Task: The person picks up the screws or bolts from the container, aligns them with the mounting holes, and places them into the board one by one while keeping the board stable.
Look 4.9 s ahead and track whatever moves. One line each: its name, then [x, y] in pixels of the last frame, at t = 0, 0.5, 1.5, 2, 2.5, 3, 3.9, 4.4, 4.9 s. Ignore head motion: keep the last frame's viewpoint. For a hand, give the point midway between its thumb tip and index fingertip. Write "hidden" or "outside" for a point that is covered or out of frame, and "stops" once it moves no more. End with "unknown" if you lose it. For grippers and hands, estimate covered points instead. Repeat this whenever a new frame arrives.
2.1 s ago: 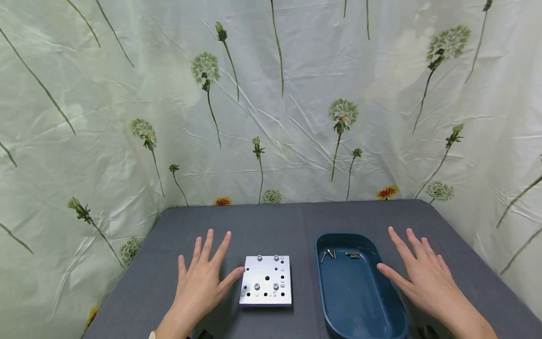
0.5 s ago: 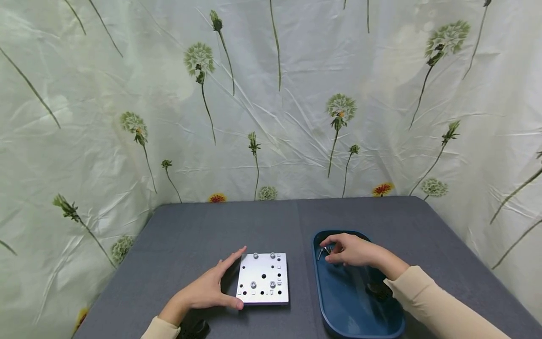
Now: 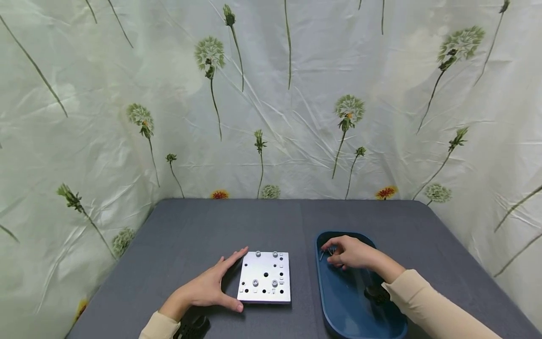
thin silver screw: [322, 255] [323, 256] [327, 265] [326, 262] [330, 258] [327, 250] [313, 241] [302, 244] [292, 246]
right hand: [323, 259] [324, 260] [333, 268] [332, 268] [334, 263] [332, 254] [315, 243] [304, 244] [292, 248]

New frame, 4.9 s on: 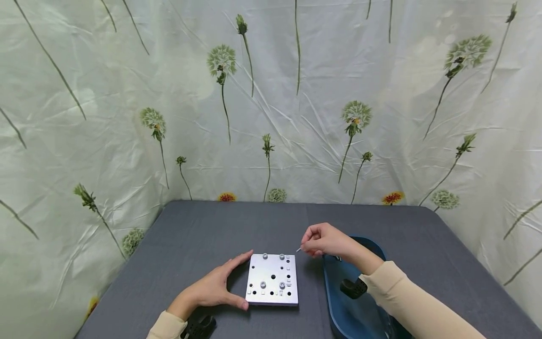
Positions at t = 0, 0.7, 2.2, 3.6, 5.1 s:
thin silver screw: [300, 249] [292, 254] [291, 259] stops
right hand: [300, 250] [291, 254] [289, 260] [286, 259] [307, 247]

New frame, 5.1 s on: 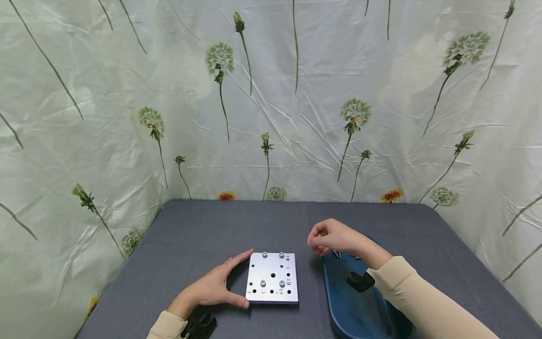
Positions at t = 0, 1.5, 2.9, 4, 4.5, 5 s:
silver screw: hidden [335, 252] [341, 258] [343, 265] [343, 264] [343, 258]
right hand: [306, 246] [336, 253] [343, 260] [345, 267] [346, 269] [347, 263]

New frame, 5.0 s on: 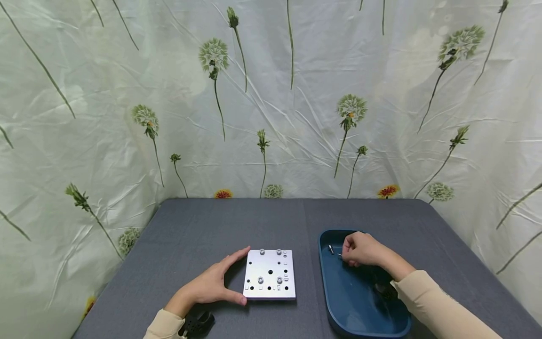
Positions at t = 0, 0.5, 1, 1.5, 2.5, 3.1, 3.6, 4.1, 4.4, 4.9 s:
silver screw: [340, 254] [336, 248] [333, 246] [331, 244] [307, 247] [289, 257] [286, 269] stops
right hand: [343, 259] [335, 252] [330, 250] [327, 246] [304, 249] [287, 260] [285, 271] stops

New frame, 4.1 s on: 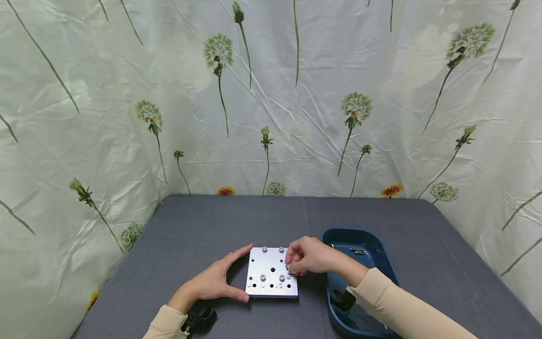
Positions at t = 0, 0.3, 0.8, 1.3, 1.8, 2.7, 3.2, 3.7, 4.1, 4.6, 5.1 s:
right hand: [287, 271] [287, 271] [287, 270] [292, 266] [297, 261] [308, 255] [316, 251] [329, 246] [339, 248] [352, 254] [358, 257]

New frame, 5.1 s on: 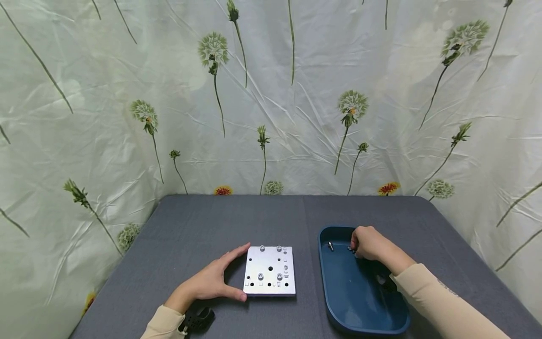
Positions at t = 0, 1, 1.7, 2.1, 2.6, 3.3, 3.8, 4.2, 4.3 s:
right hand: [355, 254] [347, 255] [342, 256] [340, 252] [341, 251] [342, 251] [343, 257] stops

